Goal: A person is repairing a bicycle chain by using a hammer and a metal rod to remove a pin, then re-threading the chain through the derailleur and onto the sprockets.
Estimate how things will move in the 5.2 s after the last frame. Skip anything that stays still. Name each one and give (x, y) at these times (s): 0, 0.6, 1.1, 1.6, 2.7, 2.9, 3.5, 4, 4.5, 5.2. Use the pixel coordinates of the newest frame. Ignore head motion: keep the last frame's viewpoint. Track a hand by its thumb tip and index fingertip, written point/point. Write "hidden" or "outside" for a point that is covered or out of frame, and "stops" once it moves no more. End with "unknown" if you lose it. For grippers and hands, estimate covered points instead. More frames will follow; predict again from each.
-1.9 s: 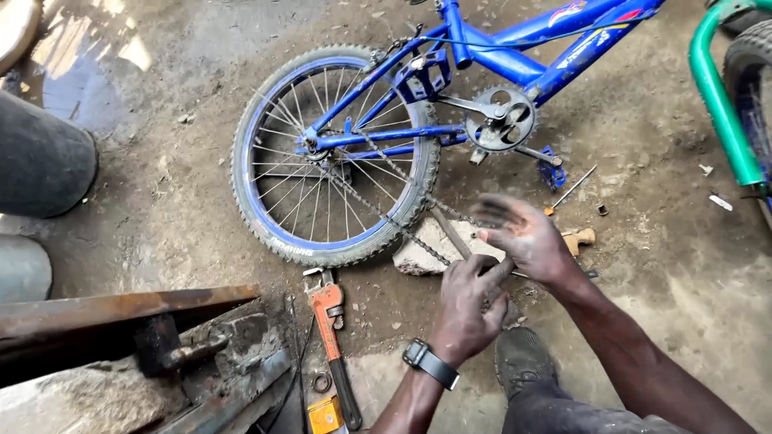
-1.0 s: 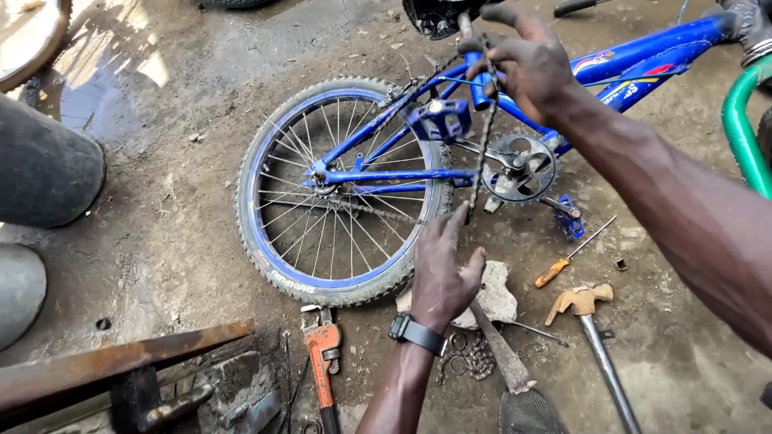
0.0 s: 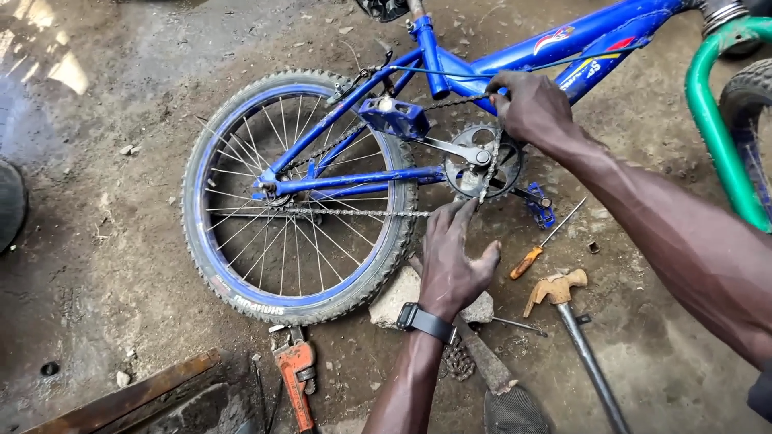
bicycle chain: (404, 166) (407, 172) (408, 178) (405, 184) (409, 182) (412, 186) (390, 201) (398, 200) (397, 204) (371, 236)
left hand: (494, 248)/(473, 198) (498, 258)/(482, 211) (502, 265)/(490, 220) (516, 278)/(505, 220) (499, 270)/(491, 234) (450, 266)/(443, 227) (376, 257)/(376, 250) (331, 252)/(327, 246) (301, 261)/(299, 252) (272, 242)/(270, 241)
right hand: (495, 96)/(492, 91) (515, 107)/(501, 106) (522, 129)/(511, 127) (527, 157)/(528, 134) (533, 172)/(529, 173) (533, 180)/(528, 185) (482, 200)/(485, 200) (474, 211)/(475, 213) (416, 292)/(411, 287) (265, 188)/(269, 179)

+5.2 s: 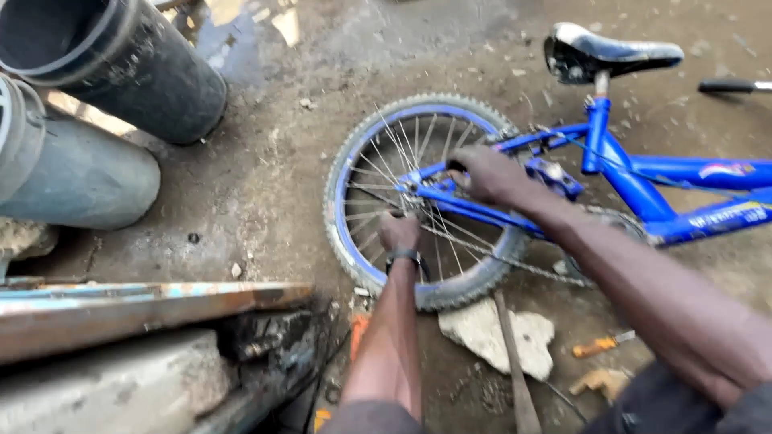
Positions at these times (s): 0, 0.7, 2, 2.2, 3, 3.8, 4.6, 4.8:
bicycle chain: (507, 251) (489, 238) (480, 236) (483, 238) (483, 234) stops
left hand: (410, 216)/(406, 214) (402, 210)/(397, 211) (405, 213)/(405, 213) (403, 208)/(403, 213) (402, 203)/(404, 206) (401, 204)/(403, 210) (397, 196)/(398, 204) (397, 197)/(399, 206)
right hand: (452, 175)/(454, 168) (419, 157)/(432, 163) (415, 170)/(412, 170) (418, 170)/(418, 170) (414, 173)/(413, 173) (410, 174)/(406, 171) stops

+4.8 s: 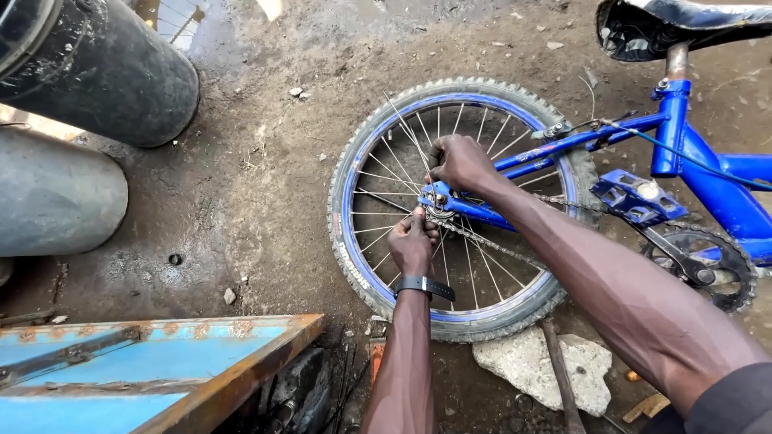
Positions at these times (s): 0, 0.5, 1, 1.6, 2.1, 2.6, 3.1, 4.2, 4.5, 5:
bicycle chain: (521, 250) (518, 246) (522, 248) (521, 251) (521, 249) (523, 251) (525, 253) (589, 237) (583, 235) (531, 254)
left hand: (416, 210)/(419, 221) (419, 214)/(422, 224) (422, 221)/(425, 229) (428, 219)/(425, 225) (426, 217)/(419, 221) (426, 217)/(422, 218) (423, 219)/(419, 220) (448, 211)/(441, 196) (443, 213)/(430, 196) (433, 218)/(429, 209)
right hand: (431, 178)/(430, 171) (432, 171)/(429, 165) (428, 178)/(425, 171) (429, 178)/(429, 169) (433, 175)/(434, 166) (434, 178)/(434, 166) (435, 179)/(429, 171) (455, 170)/(456, 172) (456, 173)/(456, 173) (459, 171)/(445, 176)

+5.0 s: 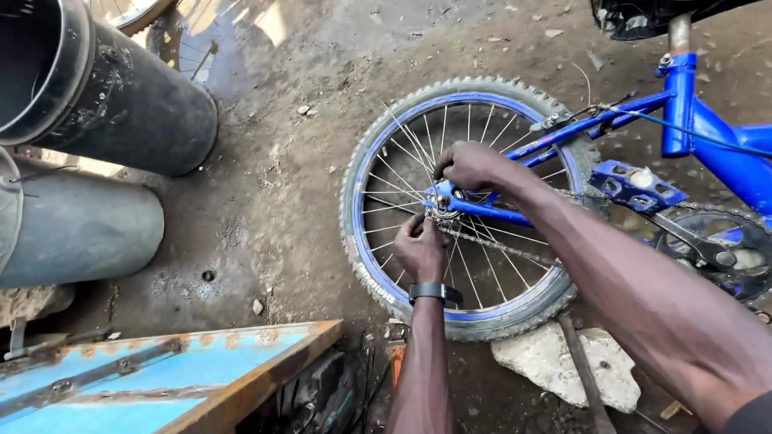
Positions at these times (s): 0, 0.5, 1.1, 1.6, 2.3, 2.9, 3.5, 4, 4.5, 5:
bicycle chain: (531, 251) (528, 251) (526, 247) (526, 251) (525, 244) (526, 250) (537, 251) (550, 252) (546, 260) (598, 240)
left hand: (429, 222)/(424, 214) (418, 219)/(415, 215) (421, 220)/(422, 218) (418, 218)/(412, 218) (425, 217)/(419, 223) (421, 215)/(410, 222) (421, 213)/(411, 217) (440, 227)/(416, 226) (434, 229)/(418, 225) (426, 210)/(425, 190)
right hand: (449, 174)/(437, 180) (444, 179)/(429, 187) (447, 177)/(428, 187) (438, 178)/(427, 179) (434, 174)/(431, 168) (437, 178)/(436, 170) (444, 180)/(444, 178) (462, 201)/(450, 187) (459, 207)/(447, 195) (482, 196)/(463, 174)

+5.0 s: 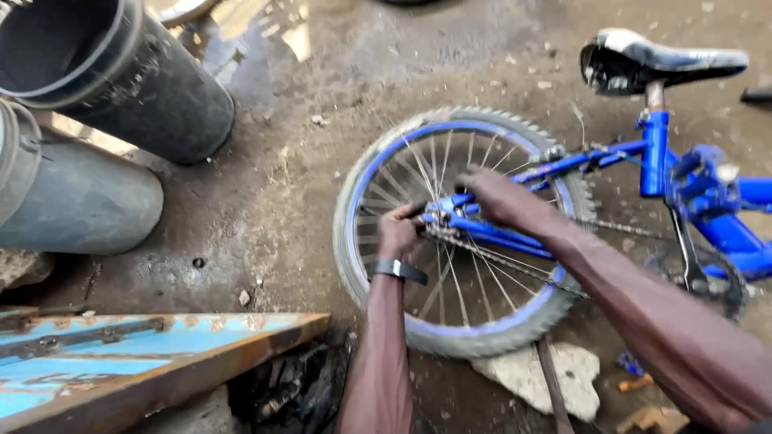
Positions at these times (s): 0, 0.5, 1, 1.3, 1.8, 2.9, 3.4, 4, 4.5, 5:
blue bicycle: (675, 203) (691, 198) (709, 201) (717, 200) (722, 199) (699, 190) (703, 192) (731, 196) (717, 193) (720, 196)
bicycle chain: (577, 259) (593, 258) (618, 259) (626, 254) (626, 252) (598, 238) (602, 240) (616, 243) (624, 240) (624, 242)
left hand: (424, 219)/(425, 201) (455, 219)/(444, 211) (460, 226)/(456, 210) (455, 220)/(455, 207) (451, 212)/(453, 201) (453, 209)/(454, 200) (452, 213)/(453, 200) (461, 212)/(463, 195) stops
right hand: (477, 211)/(462, 189) (494, 199)/(483, 188) (536, 202)/(550, 196) (545, 206)/(551, 203) (548, 200)/(560, 198) (478, 190)/(477, 193) (474, 192)/(470, 192) (478, 196)/(482, 199) (483, 189)/(484, 187) (480, 194)/(480, 192)

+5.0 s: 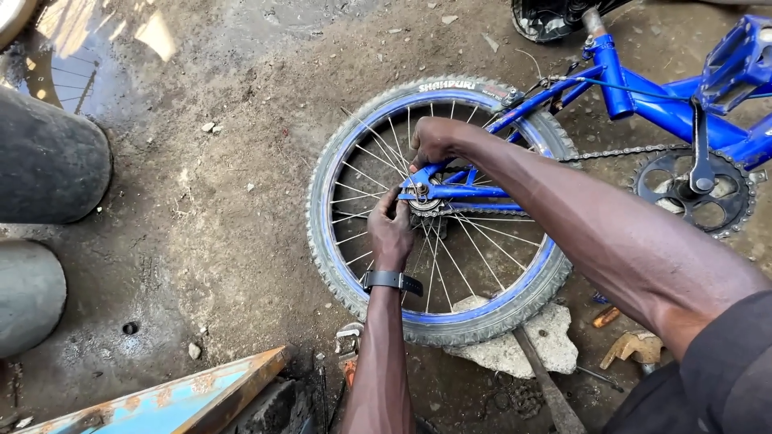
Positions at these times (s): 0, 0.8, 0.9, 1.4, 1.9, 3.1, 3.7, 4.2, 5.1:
blue bicycle: (648, 121) (638, 114) (635, 114) (638, 111) (637, 116) (647, 137) (683, 111) (669, 107) outside
bicycle chain: (567, 190) (560, 183) (560, 182) (567, 182) (567, 187) (569, 191) (584, 191) (579, 185) (571, 192)
left hand: (402, 202)/(400, 185) (401, 204)/(400, 190) (402, 204)/(400, 191) (405, 201)/(398, 183) (397, 202)/(393, 184) (430, 199)/(406, 190) (441, 207)/(412, 201) (441, 209)/(414, 202) (414, 183)/(394, 154)
right hand: (413, 173)/(412, 171) (409, 173)/(408, 168) (413, 170)/(412, 166) (412, 156)/(413, 162) (421, 165)/(420, 173) (507, 116)/(486, 104) (758, 88)/(743, 86) (690, 130)/(709, 125) outside

